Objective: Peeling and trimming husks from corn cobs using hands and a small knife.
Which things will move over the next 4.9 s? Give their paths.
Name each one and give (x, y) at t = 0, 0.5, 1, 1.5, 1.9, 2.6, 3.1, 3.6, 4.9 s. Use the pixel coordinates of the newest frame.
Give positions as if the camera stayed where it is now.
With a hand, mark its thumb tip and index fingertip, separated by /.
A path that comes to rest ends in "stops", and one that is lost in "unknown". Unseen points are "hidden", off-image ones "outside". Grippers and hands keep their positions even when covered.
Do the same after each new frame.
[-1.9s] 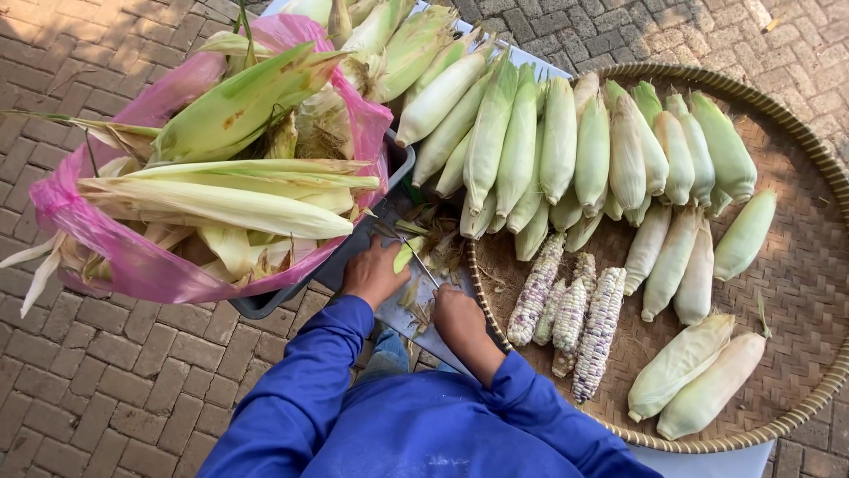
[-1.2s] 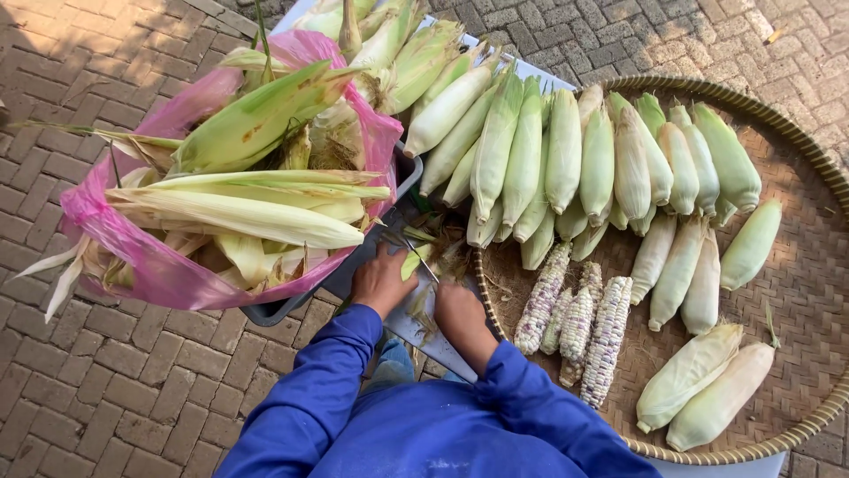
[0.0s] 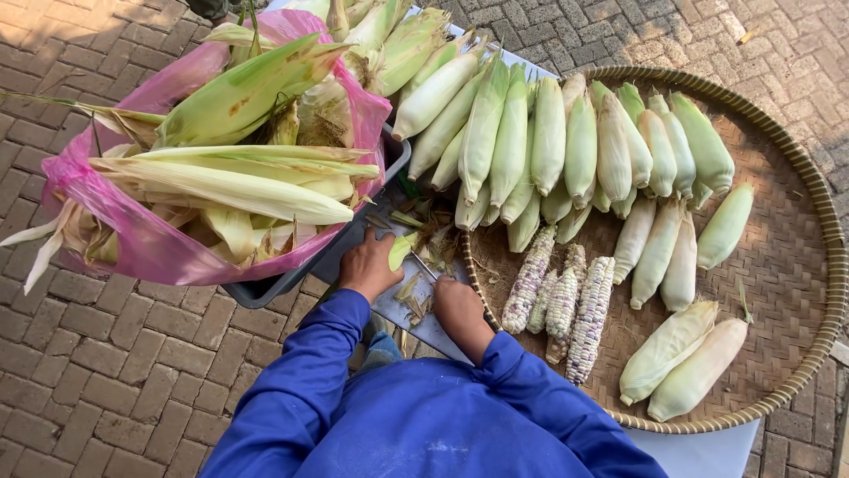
large corn cob in green husk: (401, 252) (372, 304) (397, 293) (434, 284) (436, 282) (425, 278) (419, 298) (430, 291) (412, 298)
left hand: (400, 271)/(390, 243) (399, 276)/(385, 249) (379, 252)/(377, 220) (374, 228)/(397, 202) (404, 250)/(383, 227) (450, 295)/(402, 239) (406, 284)/(397, 241) (403, 286)/(430, 265) (389, 258)/(431, 266)
right hand: (437, 286)/(444, 290) (427, 282)/(434, 285) (438, 298)/(440, 269) (460, 314)/(455, 279) (464, 298)/(454, 277) (423, 261)/(435, 227) (433, 229)/(432, 211) (436, 242)/(439, 231) (418, 246)/(423, 235)

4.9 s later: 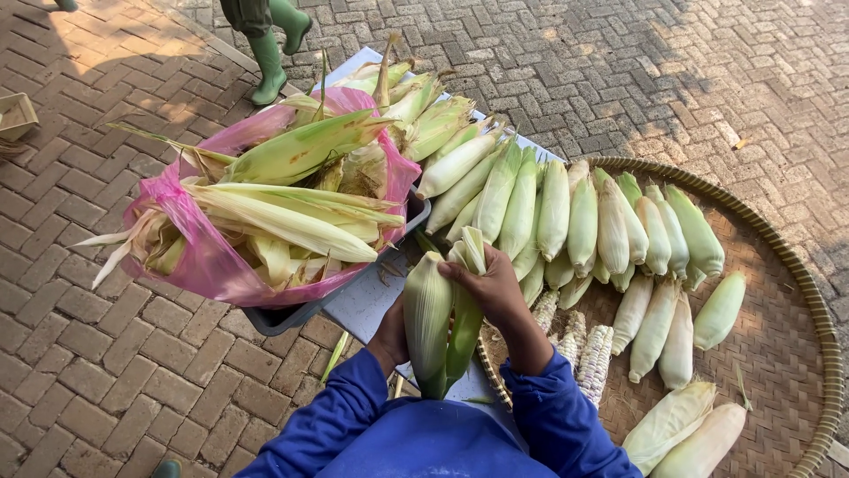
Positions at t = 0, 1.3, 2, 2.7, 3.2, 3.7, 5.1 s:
large corn cob in green husk: (431, 319) (452, 292) (408, 269) (427, 342) (408, 356) (406, 344) (357, 347)
bunch of loose green husks: hidden (550, 272) (439, 263) stops
left hand: (411, 282)/(449, 293) (428, 350)/(437, 276) (394, 286)/(405, 244) (363, 329)/(413, 319) (402, 382)/(421, 336) (405, 340)/(429, 345) (348, 329)/(372, 340)
right hand: (443, 267)/(448, 259) (567, 241)/(551, 200) (464, 267)/(475, 231) (490, 342)/(473, 300) (450, 325)/(428, 297) (471, 267)/(453, 263) (466, 270)/(463, 261)

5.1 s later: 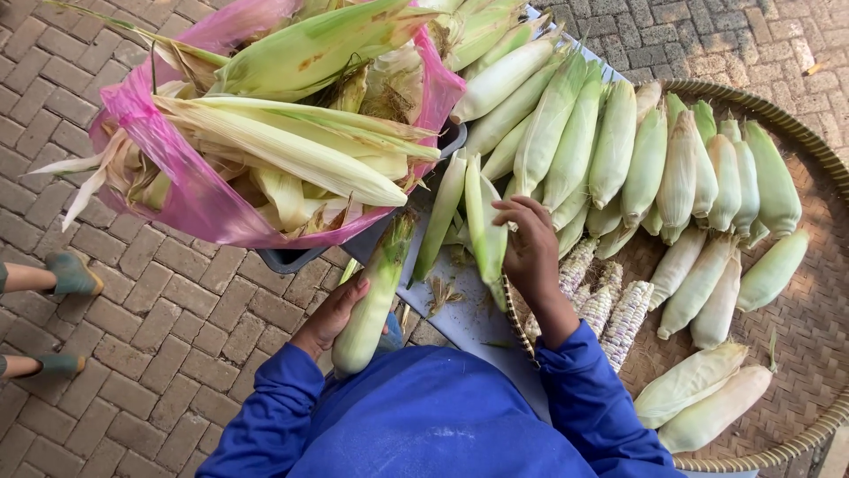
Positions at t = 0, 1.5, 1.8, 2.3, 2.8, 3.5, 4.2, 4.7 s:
large corn cob in green husk: (371, 299) (402, 291) (409, 272) (402, 295) (372, 310) (395, 315) (360, 304) (381, 302)
bunch of loose green husks: (480, 226) (478, 198) (478, 198) (478, 198) (471, 204) stops
long pale husk leaf: hidden (435, 254) (447, 196) (317, 106) stops
left hand: (363, 281)/(387, 292) (432, 300)/(412, 275) (406, 310)/(381, 271) (402, 326)/(378, 286) (363, 298)/(389, 277) (392, 286)/(422, 305) (344, 296)/(388, 304) (372, 284)/(403, 288)
right hand: (498, 231)/(497, 220) (423, 282)/(418, 267) (479, 208)/(469, 209) (447, 251)/(434, 246) (457, 241)/(466, 206) (455, 234)/(447, 227) (485, 201)/(485, 188) (461, 220)/(465, 207)

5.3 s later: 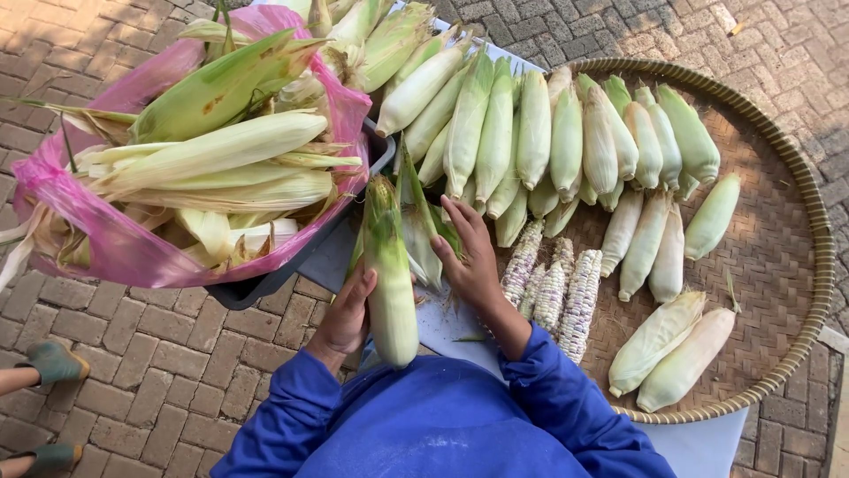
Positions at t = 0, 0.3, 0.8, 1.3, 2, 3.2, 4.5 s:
large corn cob in green husk: (390, 275) (491, 235) (783, 287) (787, 215) (767, 223) stops
bunch of loose green husks: (421, 228) (421, 228) (421, 228) (421, 228) (421, 228) (422, 238) (504, 212)
left hand: (373, 270)/(396, 246) (466, 270)/(463, 222) (509, 309)/(523, 274) (495, 320)/(500, 290) (490, 313)/(497, 285) (370, 311)/(373, 276) (402, 304)/(397, 279)
right hand: (434, 244)/(440, 203) (486, 303)/(498, 254) (738, 320)/(727, 301) (779, 221)/(771, 216) (720, 292)/(736, 292) (386, 261)/(404, 209) (509, 233)/(505, 221)

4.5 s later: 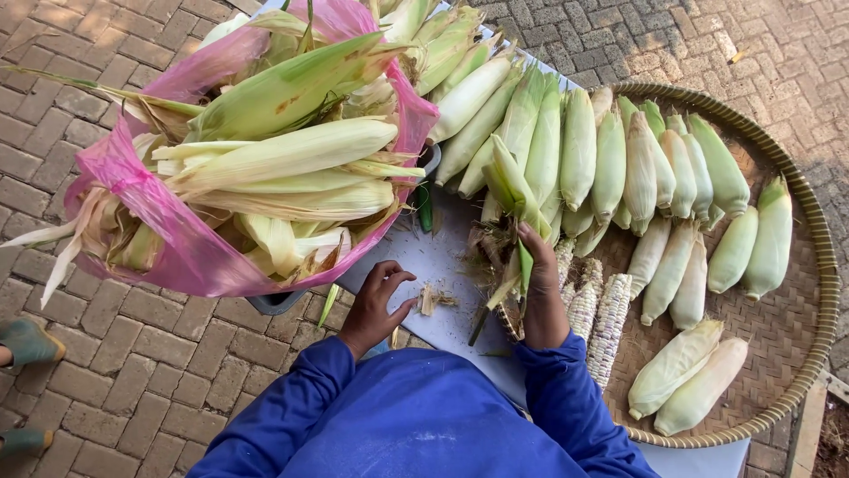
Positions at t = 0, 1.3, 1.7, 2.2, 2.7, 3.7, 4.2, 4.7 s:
small green-handled knife: (424, 203) (424, 203) (424, 203) (424, 203) (424, 203) (424, 203) (427, 177) (453, 239)
bunch of loose green husks: (517, 212) (353, 52) (182, 123) (254, 203) hidden hidden hidden hidden
pink plastic bag of husks: (255, 159) (254, 190) (276, 186) (313, 172) (322, 175) (227, 136) stops
left hand: (415, 304)/(412, 278) (151, 263)/(117, 201) (80, 254)/(67, 149) (54, 238)/(75, 123) (65, 182)/(68, 80) (417, 249)/(420, 220) (406, 247)/(397, 202) (419, 229)/(409, 194)
right hand: (522, 234)/(517, 221) (333, 147)/(380, 97) (254, 203)/(228, 155) (272, 269)/(230, 257) (275, 283)/(222, 229) (433, 244)/(433, 224) (435, 214)/(433, 194) (467, 273)/(468, 249)

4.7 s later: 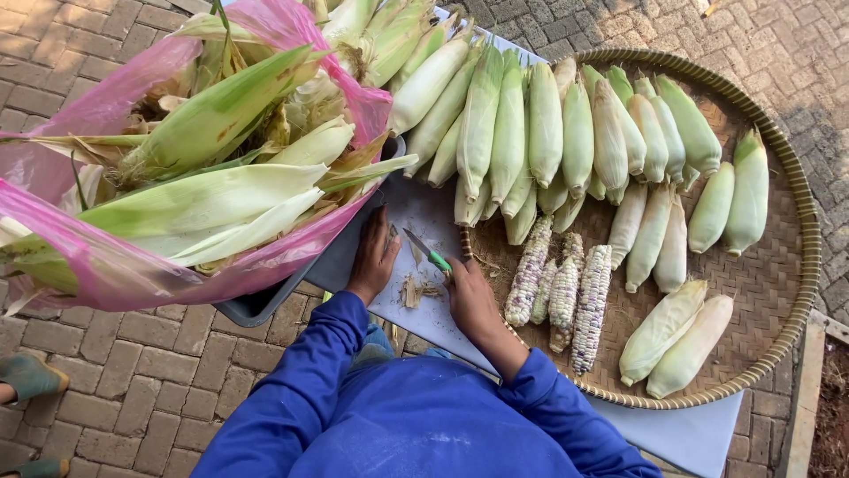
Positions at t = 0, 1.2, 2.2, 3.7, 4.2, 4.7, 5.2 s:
small green-handled knife: (428, 252) (645, 307) (735, 310) (745, 363) (749, 348) (682, 339) (552, 347)
bunch of peeled purple-and-white corn cobs: (562, 289) (567, 286) (641, 302) (648, 314) (643, 312) (653, 316) (653, 316)
small tuft of brown corn silk: hidden hidden (533, 263) hidden (518, 278) (530, 314) (400, 253)
left hand: (398, 239)/(385, 204) (534, 291)/(521, 241) (599, 288)/(588, 265) (499, 250)/(499, 228) (523, 317)/(512, 285) (529, 319)/(534, 303) (418, 254)/(416, 241)
right hand: (449, 281)/(449, 256) (596, 309)/(610, 306) (666, 316)/(681, 319) (661, 351)/(689, 358) (689, 343)/(700, 352) (632, 337)/(636, 341) (520, 343)/(521, 339)

